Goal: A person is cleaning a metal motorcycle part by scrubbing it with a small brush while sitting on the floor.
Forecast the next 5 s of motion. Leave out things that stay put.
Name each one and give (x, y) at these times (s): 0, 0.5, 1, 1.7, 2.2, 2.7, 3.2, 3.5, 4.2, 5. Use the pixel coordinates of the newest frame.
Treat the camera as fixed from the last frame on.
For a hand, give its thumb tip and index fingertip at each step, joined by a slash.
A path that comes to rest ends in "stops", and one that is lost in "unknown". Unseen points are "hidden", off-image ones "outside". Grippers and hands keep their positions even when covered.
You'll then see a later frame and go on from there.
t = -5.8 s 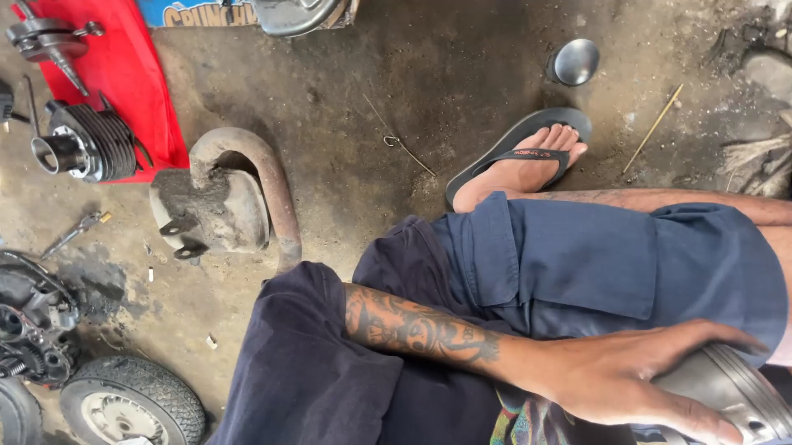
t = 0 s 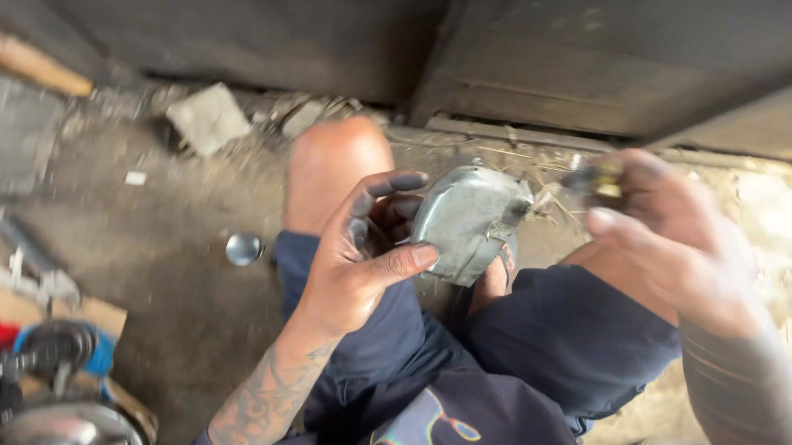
curved grey metal cover: (470, 225) (566, 209) (563, 166) (590, 200) (588, 224) (584, 215) (568, 212) (570, 201) (567, 195) (560, 169)
yellow-handled wire brush: (600, 183) (708, 240) (661, 258) (742, 207) (780, 228) outside (674, 257) (741, 242) (749, 237) (692, 245)
left hand: (430, 253)/(419, 185) (524, 203)/(561, 158) (524, 92)/(643, 120) (580, 144)/(655, 178) (584, 156)/(639, 211) (565, 157)/(616, 200) (548, 152)/(602, 195) (548, 152)/(584, 196) (549, 137)/(600, 175) (530, 117)/(527, 163)
right hand: (585, 218)/(566, 171) (603, 247)/(637, 212) (623, 223)/(620, 229) (660, 199)/(675, 203) (676, 208)/(683, 222) (687, 224)/(654, 235) (649, 227)/(638, 232) (631, 216)/(649, 220) (634, 215)/(645, 219) (667, 220)/(639, 230)

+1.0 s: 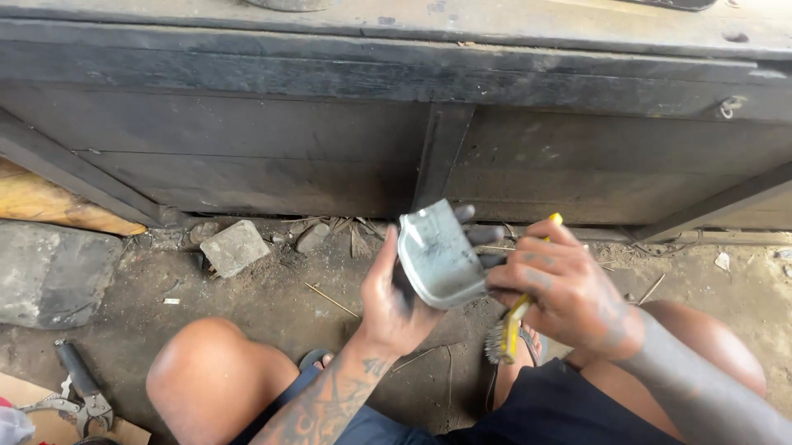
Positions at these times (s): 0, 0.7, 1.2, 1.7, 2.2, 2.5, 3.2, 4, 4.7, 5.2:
curved grey metal cover: (439, 256) (468, 269) (478, 280) (475, 271) (464, 273) (460, 267) (456, 265) (442, 250) stops
yellow-handled wire brush: (525, 294) (552, 242) (575, 249) (584, 241) (537, 284) (566, 261) (567, 257) (539, 276) (566, 250) (543, 272)
left hand: (392, 219)/(473, 208) (441, 242)/(502, 235) (452, 236)/(505, 258) (443, 237)/(491, 251) (431, 235)/(480, 252) (429, 240)/(468, 259) (425, 230)/(471, 242) (405, 224)/(418, 253) (399, 223)/(442, 237) (392, 226)/(432, 232)
right hand: (493, 279)/(494, 284) (509, 252)/(518, 251) (518, 257)/(527, 263) (530, 263)/(517, 277) (514, 270)/(510, 275) (499, 268)/(511, 265) (500, 266)/(508, 266) (517, 266)/(507, 277) (522, 255)/(511, 270) (501, 275)/(504, 282)

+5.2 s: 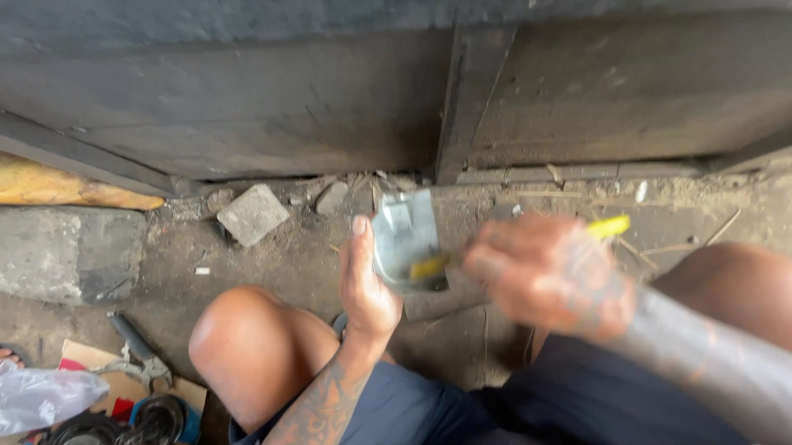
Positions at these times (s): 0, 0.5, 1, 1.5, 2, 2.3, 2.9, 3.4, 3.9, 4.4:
curved grey metal cover: (410, 241) (408, 244) (397, 267) (409, 290) (410, 298) (401, 282) (403, 264) (402, 255) (415, 265) (430, 260)
yellow-handled wire brush: (520, 247) (513, 247) (569, 181) (559, 199) (535, 197) (502, 236) (518, 227) (512, 248) (511, 243) (513, 233)
left hand: (355, 226)/(399, 225) (357, 239)/(385, 218) (363, 301)/(398, 239) (399, 336)/(412, 257) (398, 347)/(412, 266) (378, 335)/(400, 254) (374, 298)/(397, 240) (368, 281)/(402, 239) (381, 288)/(419, 239) (398, 222)/(429, 213)
right hand: (476, 259)/(480, 266) (491, 247)/(483, 265) (494, 214)/(502, 216) (483, 229)/(494, 223) (465, 242)/(474, 234) (457, 255)/(468, 244) (457, 264)/(480, 253) (449, 282)/(466, 270) (445, 270)/(466, 262) (499, 233)/(474, 256)

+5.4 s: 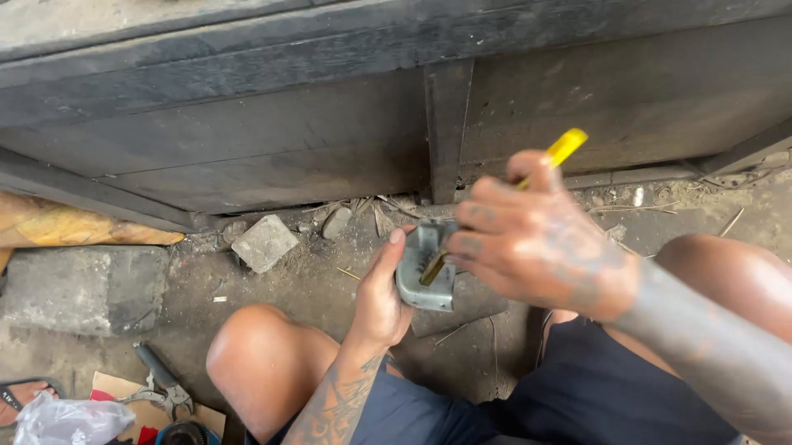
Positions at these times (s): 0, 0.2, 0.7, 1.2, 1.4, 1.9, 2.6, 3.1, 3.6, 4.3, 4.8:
curved grey metal cover: (427, 268) (432, 273) (429, 269) (429, 272) (426, 273) (425, 268) (425, 272) (423, 279) (430, 289) (392, 270) (391, 268)
yellow-handled wire brush: (502, 208) (543, 172) (547, 169) (495, 226) (496, 227) (518, 201) (510, 202) (499, 216) (484, 238) (477, 260) (473, 261)
left hand: (400, 237)/(423, 232) (400, 239)/(421, 231) (394, 241)/(419, 231) (396, 244)/(417, 234) (392, 247)/(413, 232) (390, 246)/(413, 234) (390, 249)/(416, 239) (397, 242)/(426, 238) (403, 246)/(426, 238) (348, 291)/(380, 253) (340, 294)/(369, 253)
right hand: (473, 209)/(473, 240) (478, 195)/(485, 228) (479, 200)/(486, 234) (453, 228)/(467, 236) (444, 235)/(467, 235) (447, 229)/(471, 250) (464, 234)/(464, 259) (455, 238)/(457, 261) (461, 236)/(453, 262) (432, 270)/(447, 280) (422, 284)/(439, 273)

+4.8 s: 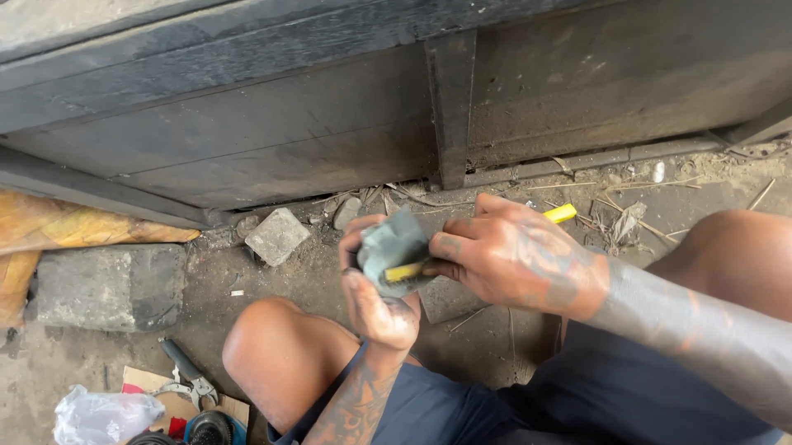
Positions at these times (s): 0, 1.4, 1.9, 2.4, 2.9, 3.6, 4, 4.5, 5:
curved grey metal cover: (396, 253) (390, 252) (387, 289) (400, 266) (394, 286) (388, 310) (350, 307) (378, 305) (381, 264)
yellow-handled wire brush: (480, 244) (583, 216) (587, 209) (493, 261) (527, 231) (495, 260) (512, 241) (464, 260) (507, 212)
left hand: (345, 281)/(374, 240) (336, 264)/(377, 201) (318, 303)/(394, 249) (360, 277)/(417, 228) (359, 322)/(411, 253) (354, 360)/(399, 278) (296, 350)/(358, 276) (346, 352)/(395, 275) (326, 249)/(375, 226)
right hand: (429, 269)/(446, 257) (559, 217)/(530, 188) (583, 219)/(544, 184) (495, 279)/(454, 272) (504, 245)/(485, 238) (463, 278)/(453, 268) (479, 264)/(469, 253) (467, 270)/(431, 271) (482, 247)/(446, 254)

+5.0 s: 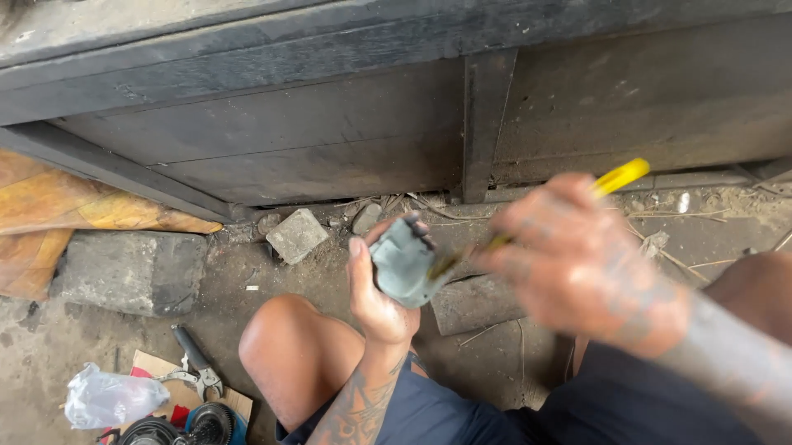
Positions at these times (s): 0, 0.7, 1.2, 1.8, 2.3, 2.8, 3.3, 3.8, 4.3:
curved grey metal cover: (407, 262) (462, 303) (467, 306) (465, 309) (462, 315) (464, 310) (470, 311) (474, 328) (475, 340)
yellow-handled wire brush: (538, 220) (636, 161) (580, 238) (593, 206) (561, 243) (583, 231) (609, 211) (573, 243) (569, 246)
left hand: (355, 243)/(405, 225) (433, 246)/(481, 236) (450, 252)/(492, 245) (450, 253)/(490, 244) (447, 257)/(484, 248) (444, 251)/(482, 252) (451, 251)/(484, 251) (473, 263)/(497, 267) (468, 269)/(500, 270)
right hand: (511, 253)/(475, 256) (569, 195)/(547, 204) (555, 256)/(532, 269) (538, 246)/(513, 257) (537, 255)/(512, 269) (544, 252)/(525, 263) (549, 250)/(529, 264) (522, 287)/(507, 287) (541, 270)/(519, 283)

